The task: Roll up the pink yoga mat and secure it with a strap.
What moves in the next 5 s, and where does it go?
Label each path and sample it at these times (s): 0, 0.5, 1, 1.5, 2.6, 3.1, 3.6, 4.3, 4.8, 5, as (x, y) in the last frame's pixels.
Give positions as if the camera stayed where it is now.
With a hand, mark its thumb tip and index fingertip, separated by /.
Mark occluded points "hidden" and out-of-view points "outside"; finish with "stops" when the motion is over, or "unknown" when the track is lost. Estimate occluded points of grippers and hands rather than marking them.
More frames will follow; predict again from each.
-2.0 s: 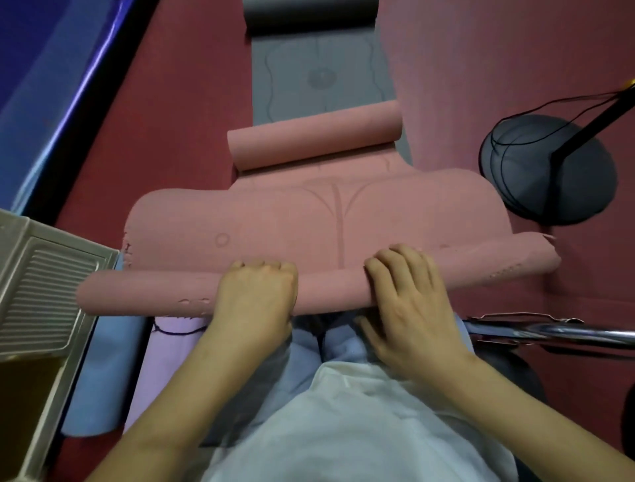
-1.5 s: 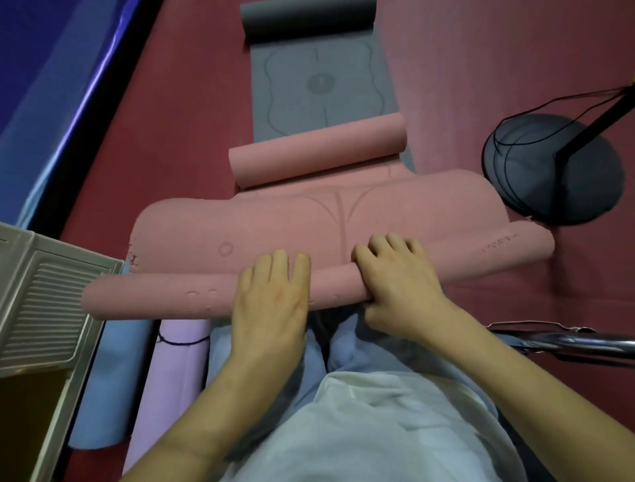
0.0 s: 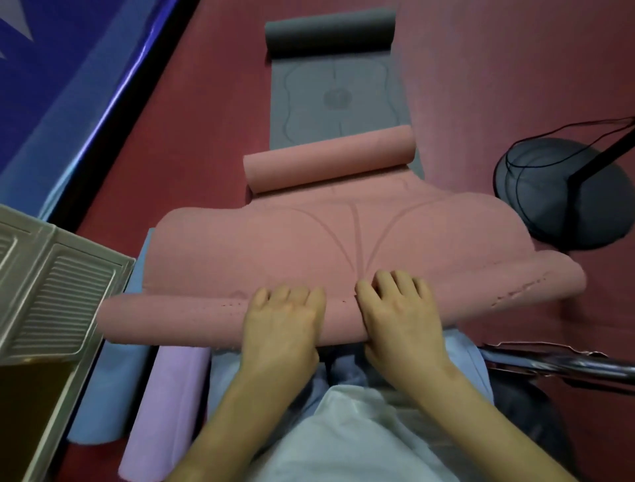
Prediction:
pink yoga mat: (339, 283) (339, 257) (341, 251) (337, 239) (336, 238) (338, 238) (339, 236) (336, 243) (341, 268) (340, 267)
left hand: (302, 352)/(317, 314) (304, 333)/(319, 294) (303, 296)/(312, 294) (323, 309)/(325, 261) (308, 293)/(314, 255) (301, 246)/(307, 244) (309, 289)/(311, 242) (309, 270)/(320, 238) (312, 307)/(325, 275) (311, 303)/(322, 270)
right hand: (390, 346)/(374, 308) (371, 302)/(353, 277) (369, 298)/(358, 259) (364, 303)/(357, 266) (361, 271)/(344, 238) (363, 267)/(353, 227) (362, 263)/(352, 227) (367, 288)/(352, 247) (372, 322)/(356, 273) (378, 315)/(359, 279)

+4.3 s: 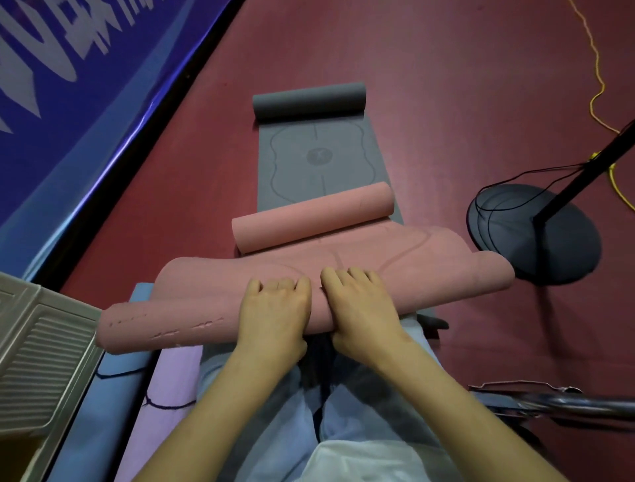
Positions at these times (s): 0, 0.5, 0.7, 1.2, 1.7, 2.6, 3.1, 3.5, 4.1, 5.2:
pink yoga mat: (317, 293) (323, 318) (322, 317) (325, 313) (324, 303) (313, 286) (317, 279) (319, 265) (321, 338) (316, 311)
left hand: (292, 321)/(302, 289) (296, 358)/(308, 325) (295, 354)/(305, 320) (292, 366)/(303, 323) (310, 353)/(300, 302) (315, 301)/(294, 261) (305, 304)/(296, 260) (289, 282)/(293, 257) (276, 416)/(293, 369) (286, 350)/(281, 309)
right hand: (349, 336)/(333, 296) (355, 371)/(338, 321) (362, 363)/(341, 327) (348, 334)/(328, 309) (344, 330)/(327, 291) (339, 314)/(311, 280) (336, 303)/(320, 258) (363, 291)/(358, 243) (393, 375)/(381, 322) (375, 342)/(349, 304)

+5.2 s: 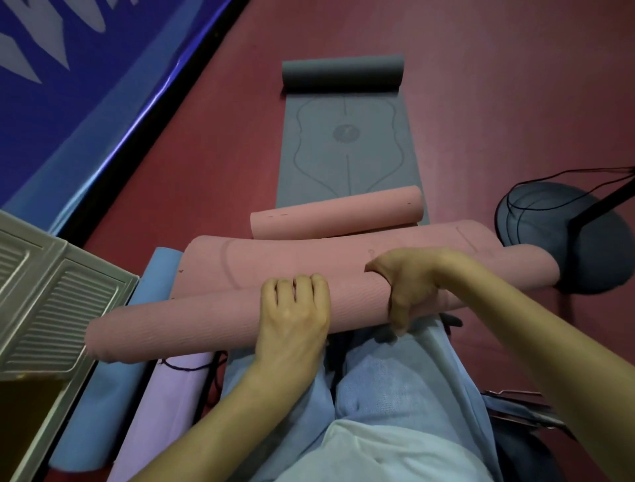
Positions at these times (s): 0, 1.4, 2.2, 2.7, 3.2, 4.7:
pink yoga mat: (339, 298) (338, 258) (336, 244) (330, 277) (335, 307) (332, 269)
left hand: (305, 333)/(304, 293) (326, 288)/(309, 257) (303, 261)/(310, 232) (299, 309)/(291, 274) (302, 339)/(298, 300) (309, 307)/(299, 267)
right hand: (399, 338)/(373, 294) (383, 289)/(354, 249) (396, 276)/(391, 225) (404, 311)/(394, 257) (405, 362)/(403, 284) (393, 303)/(382, 250)

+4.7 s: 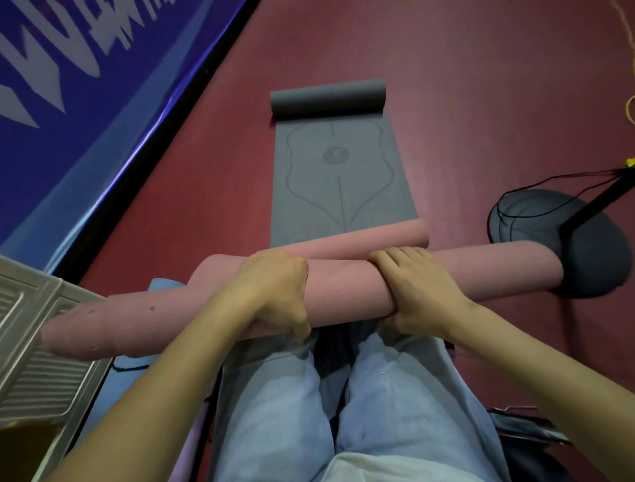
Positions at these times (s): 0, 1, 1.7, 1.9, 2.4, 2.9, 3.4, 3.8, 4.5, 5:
pink yoga mat: (325, 292) (329, 273) (320, 285) (322, 309) (325, 325) (326, 310) (328, 306) (319, 289) (323, 276) (330, 271)
left hand: (304, 333)/(292, 292) (319, 325)/(300, 259) (302, 321)/(286, 278) (304, 353)/(285, 310) (317, 380)/(295, 328) (323, 339)/(302, 290) (316, 353)/(300, 278) (312, 331)/(296, 282) (319, 303)/(307, 251) (311, 305)/(304, 249)
right hand: (388, 322)/(374, 269) (382, 301)/(358, 251) (378, 301)/(356, 265) (382, 323)/(366, 291) (356, 330)/(371, 295) (350, 286)/(369, 267) (342, 270)/(357, 254) (328, 255)/(352, 264) (334, 261)/(349, 247) (326, 242)/(339, 246)

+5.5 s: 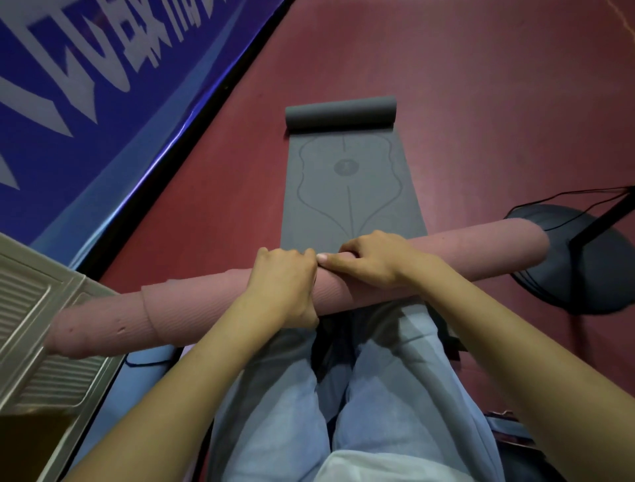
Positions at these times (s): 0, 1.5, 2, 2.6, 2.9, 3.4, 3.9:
pink yoga mat: (325, 288) (319, 292) (338, 288) (329, 291) (327, 314) (319, 318) (319, 306)
left hand: (313, 310)/(306, 263) (321, 319)/(301, 273) (336, 328)/(314, 271) (304, 317)/(304, 270) (296, 339)/(297, 291) (311, 363)/(293, 313) (322, 343)/(314, 266)
right hand: (320, 256)/(345, 267) (395, 241)/(410, 254) (397, 234)/(401, 250) (384, 238)/(397, 258) (384, 263)/(399, 278) (380, 254)/(398, 266) (378, 268)/(387, 257)

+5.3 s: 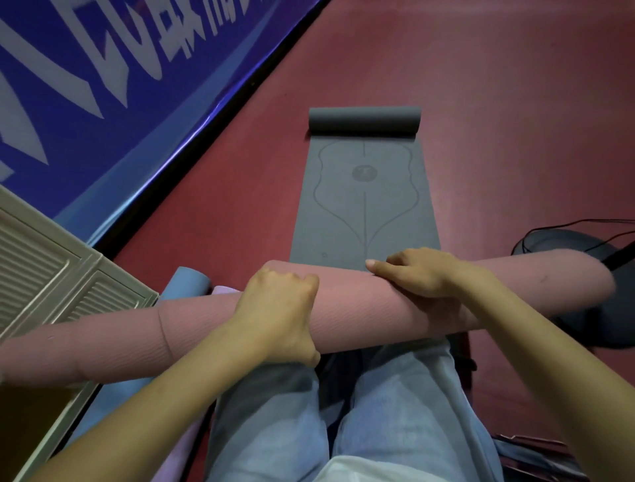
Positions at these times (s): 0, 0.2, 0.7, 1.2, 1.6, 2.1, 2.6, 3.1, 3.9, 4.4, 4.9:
pink yoga mat: (332, 315) (333, 334) (339, 311) (341, 295) (339, 294) (343, 294) (335, 337) (337, 314) (338, 282) (335, 283) (335, 334)
left hand: (314, 354)/(301, 302) (312, 385)/(298, 321) (330, 352)/(319, 291) (332, 317)/(333, 239) (338, 319)/(323, 267) (317, 320)/(317, 266) (318, 388)/(298, 325) (327, 356)/(320, 289) (340, 318)/(312, 270) (320, 325)/(301, 271) (310, 386)/(286, 326)
right hand: (367, 261)/(389, 282) (365, 280)/(382, 298) (387, 253)/(413, 274) (390, 257)/(396, 269) (378, 248)/(396, 261) (379, 246)/(399, 261) (362, 284)/(396, 305) (418, 256)/(429, 266) (410, 236)/(411, 254) (401, 232)/(407, 246) (386, 271)/(403, 275)

